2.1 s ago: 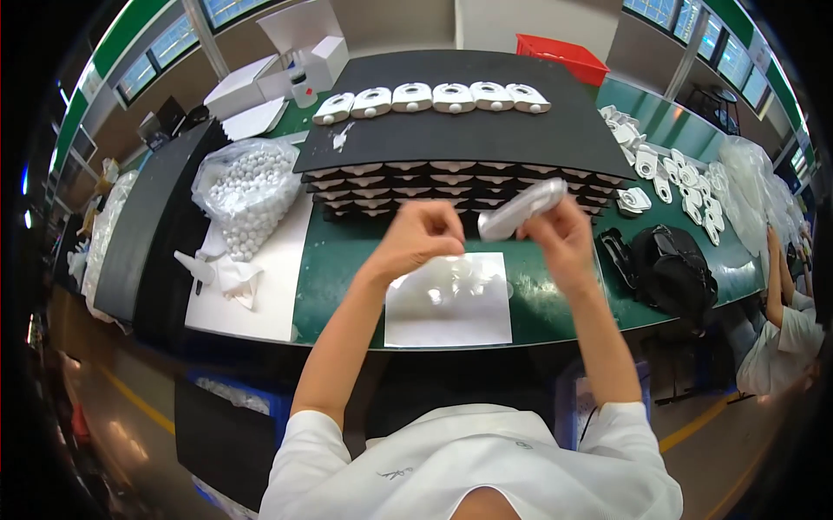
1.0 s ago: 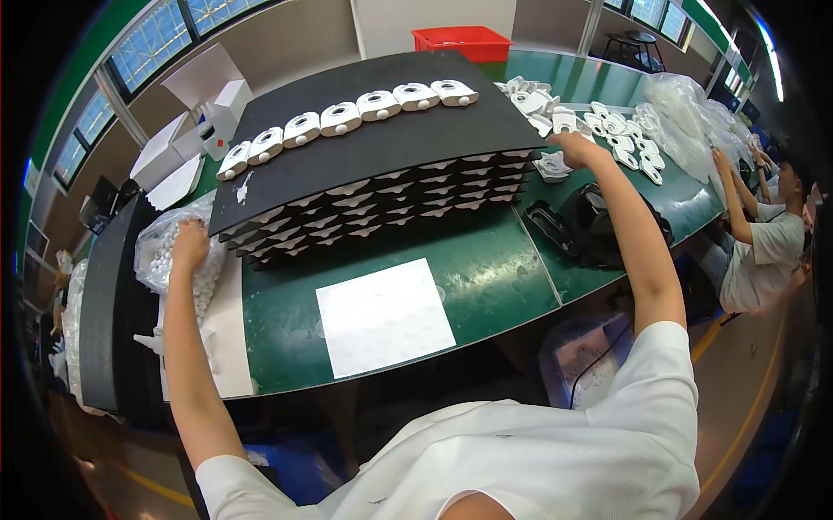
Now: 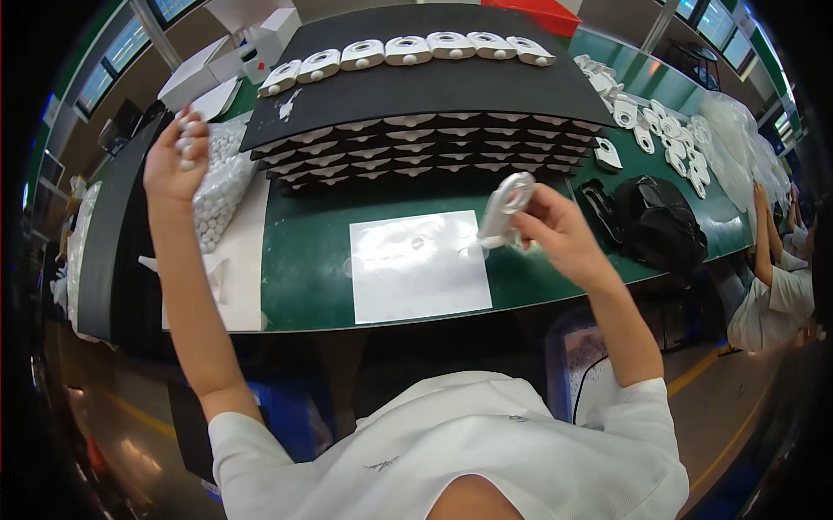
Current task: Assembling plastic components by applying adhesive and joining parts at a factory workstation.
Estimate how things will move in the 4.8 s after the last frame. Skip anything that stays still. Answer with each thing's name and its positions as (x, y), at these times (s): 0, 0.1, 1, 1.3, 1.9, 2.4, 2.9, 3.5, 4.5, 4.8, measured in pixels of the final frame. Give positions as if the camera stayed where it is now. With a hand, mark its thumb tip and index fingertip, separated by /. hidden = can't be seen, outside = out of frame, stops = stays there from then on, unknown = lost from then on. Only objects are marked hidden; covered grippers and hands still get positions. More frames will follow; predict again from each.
white plastic housing with round hole: (505, 209) (465, 212) (421, 233) (446, 209) (486, 180) (484, 179) (472, 178) (569, 40) (562, 59) (562, 59)
white plastic housing with round hole: (607, 153) (607, 153) (607, 153) (607, 153) (607, 153) (607, 153) (607, 153) (607, 153) (614, 157) (628, 117)
handful of small white balls: (186, 139) (244, 150) (379, 199) (384, 201) (406, 196) (410, 192) (406, 198) (398, 205) (393, 204) (386, 201)
left hand: (181, 119)/(192, 106) (240, 109)/(257, 101) (394, 159)/(403, 158) (403, 162)/(414, 150) (434, 194)/(437, 182) (438, 203)/(433, 186) (446, 218)/(429, 204) (413, 164)/(419, 185) (411, 173)/(420, 169) (394, 154)/(415, 166)
right hand: (515, 218)/(506, 200) (481, 221)/(472, 209) (440, 235)/(438, 225) (451, 217)/(445, 205) (488, 187)/(475, 178) (487, 185)/(473, 177) (480, 193)/(472, 181) (575, 34)/(581, 30) (617, 160)/(633, 155) (630, 139)/(627, 130)

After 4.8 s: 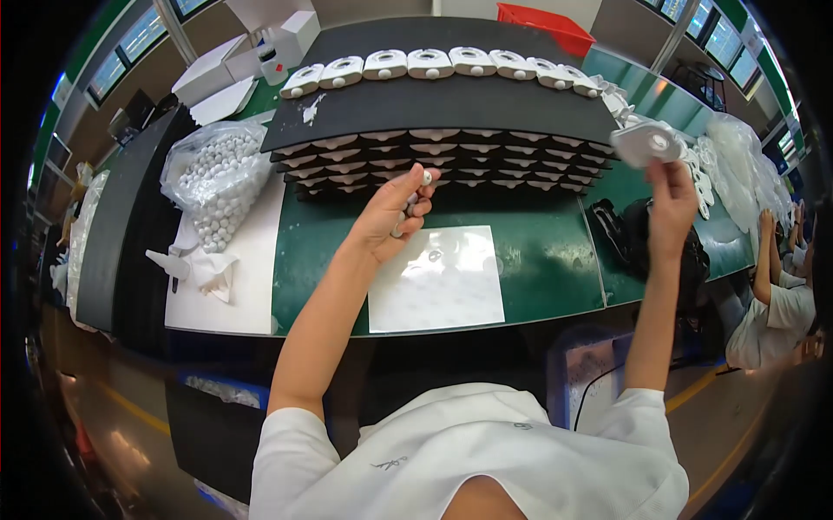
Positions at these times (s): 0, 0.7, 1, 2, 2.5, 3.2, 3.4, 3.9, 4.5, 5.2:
white plastic housing with round hole: (647, 143) (445, 237) (447, 238) (482, 227) (500, 185) (484, 191) (449, 162) (294, 119) stops
handful of small white balls: (407, 211) (403, 213) (402, 211) (409, 215) (419, 199) (424, 204) (414, 199) (408, 201) hidden hidden
left hand: (419, 165)/(438, 178) (427, 173)/(432, 172) (425, 169)/(432, 169) (441, 194)/(448, 174) (453, 205)/(449, 186) (458, 232)/(450, 202) (454, 215)/(446, 182) (409, 153)/(438, 177) (377, 175)/(388, 180) (161, 241)/(147, 251)
right hand: (646, 163)/(643, 154) (461, 239)/(457, 231) (465, 240)/(461, 230) (497, 231)/(498, 226) (499, 194)/(494, 181) (490, 205)/(483, 189) (464, 172)/(455, 148) (299, 103)/(308, 102) (407, 158)/(400, 150) (505, 201)/(500, 192)

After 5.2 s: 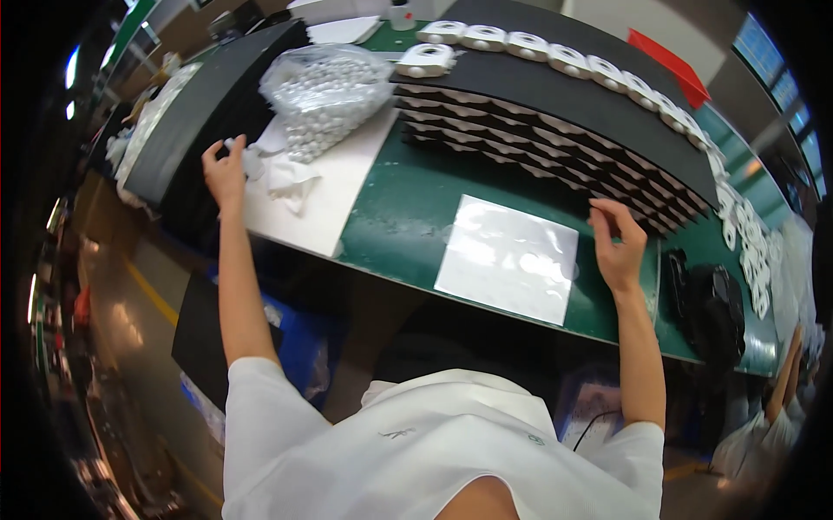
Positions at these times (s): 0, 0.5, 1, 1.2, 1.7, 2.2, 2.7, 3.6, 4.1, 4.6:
handful of small white balls: hidden hidden hidden hidden hidden (499, 161) (489, 196) hidden hidden hidden
glue bottle with blue label: (250, 161) (311, 124) (574, 205) (579, 218) (569, 230) (570, 232) (590, 203) (481, 197) (254, 159) (261, 160)
white glue bottle cap: (230, 144) (272, 114) (537, 140) (517, 129) (527, 144) (534, 148) (528, 147) (454, 149) (236, 140) (243, 144)
left hand: (244, 136)/(225, 142) (280, 113)/(294, 108) (540, 148)/(551, 152) (515, 125)/(526, 126) (534, 148)/(536, 141) (541, 156)/(543, 145) (527, 144)/(532, 157) (459, 175)/(466, 166) (247, 142)/(239, 152) (249, 183)/(245, 182)
right hand: (598, 214)/(597, 203) (589, 208)/(583, 199) (571, 214)/(574, 205) (572, 223)/(583, 211) (557, 230)/(571, 227) (557, 232)/(571, 232) (597, 202)/(592, 200) (611, 209)/(565, 215) (576, 238)/(564, 230) (761, 177)/(758, 160)

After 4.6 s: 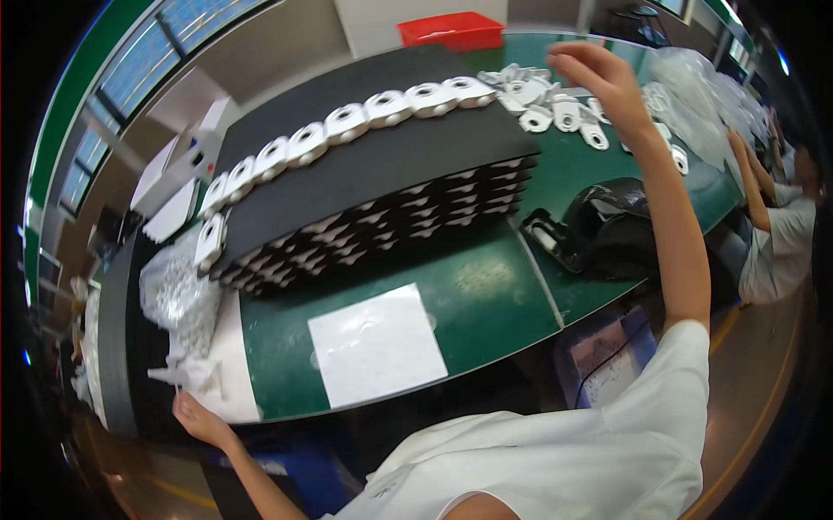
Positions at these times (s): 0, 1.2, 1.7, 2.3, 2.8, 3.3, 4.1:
bunch of white plastic housings: (560, 107) (542, 122) (572, 132) (575, 128) (582, 147) (581, 135) (581, 135)
left hand: (180, 395)/(179, 393) (206, 403)/(205, 406) (207, 398)/(206, 402) (208, 401)/(207, 405) (208, 403)/(208, 410) (210, 389)/(212, 398) (216, 387)/(215, 384)
right hand: (563, 69)/(552, 53) (510, 110)/(499, 95) (514, 104)/(508, 101) (544, 76)/(544, 87) (602, 96)/(606, 102) (668, 149)/(671, 147) (589, 77)/(597, 74)

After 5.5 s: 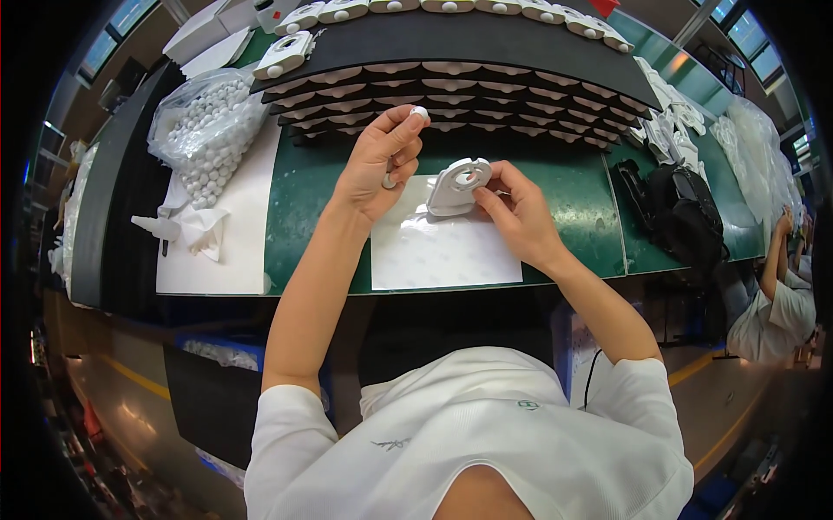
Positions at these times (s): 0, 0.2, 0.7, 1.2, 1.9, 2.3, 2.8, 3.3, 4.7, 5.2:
white plastic housing with round hole: (458, 188) (458, 191) (462, 195) (525, 152) (525, 158) (499, 147) (359, 33) (333, 39) stops
white plastic housing with round hole: hidden hidden hidden hidden hidden hidden hidden hidden (573, 141) (457, 187)
handful of small white balls: (388, 177) (392, 172) (394, 179) (414, 161) (420, 168) (408, 169) (393, 169) (392, 176) stops
left hand: (412, 115)/(419, 109) (412, 112)/(423, 109) (420, 120)/(436, 108) (464, 163)/(467, 139) (473, 179)/(478, 155) (478, 195)/(467, 155) (397, 103)/(432, 123) (418, 141)/(425, 129) (414, 120)/(429, 116) (421, 124)/(425, 113)
right hand: (477, 194)/(474, 185) (477, 194)/(474, 186) (481, 197)/(476, 183) (526, 160)/(513, 147) (525, 164)/(514, 149) (507, 166)/(497, 145) (374, 22)/(380, 10) (369, 25)/(386, 16) (604, 149)/(610, 104) (474, 194)/(472, 185)

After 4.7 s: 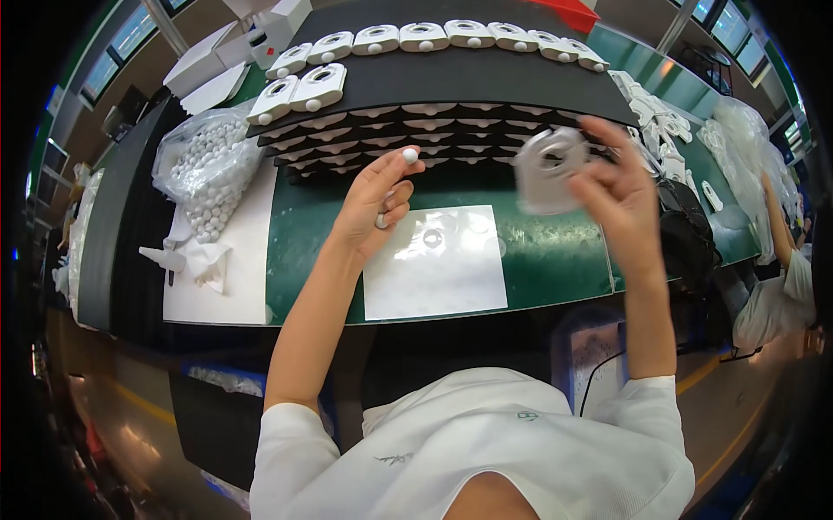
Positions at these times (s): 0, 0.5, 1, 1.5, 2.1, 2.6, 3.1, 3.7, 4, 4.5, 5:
white plastic housing with round hole: (551, 170) (445, 220) (440, 229) (500, 178) (486, 177) (419, 90) (384, 74) stops
white plastic housing with round hole: hidden hidden hidden hidden hidden hidden hidden hidden (662, 147) (474, 204) (449, 222)
handful of small white balls: (384, 212) (382, 216) (388, 212) (397, 206) (407, 200) (394, 206) (383, 212) (391, 202) (389, 212) stops
left hand: (402, 158)/(416, 153) (408, 162)/(412, 151) (407, 158)/(418, 148) (444, 194)/(440, 175) (455, 214)/(445, 181) (434, 188)/(429, 160) (405, 192)/(412, 164) (388, 152)/(413, 169) (393, 151)/(419, 168) (416, 165)/(423, 158) (406, 159)/(420, 152)
right hand: (581, 176)/(586, 130) (462, 225)/(460, 217) (460, 233)/(458, 224) (504, 185)/(490, 174) (497, 187)/(485, 176) (448, 102)/(450, 68) (408, 45)/(416, 51) (656, 156)/(661, 153) (672, 149)/(677, 148) (498, 214)/(491, 200) (466, 229)/(463, 221)

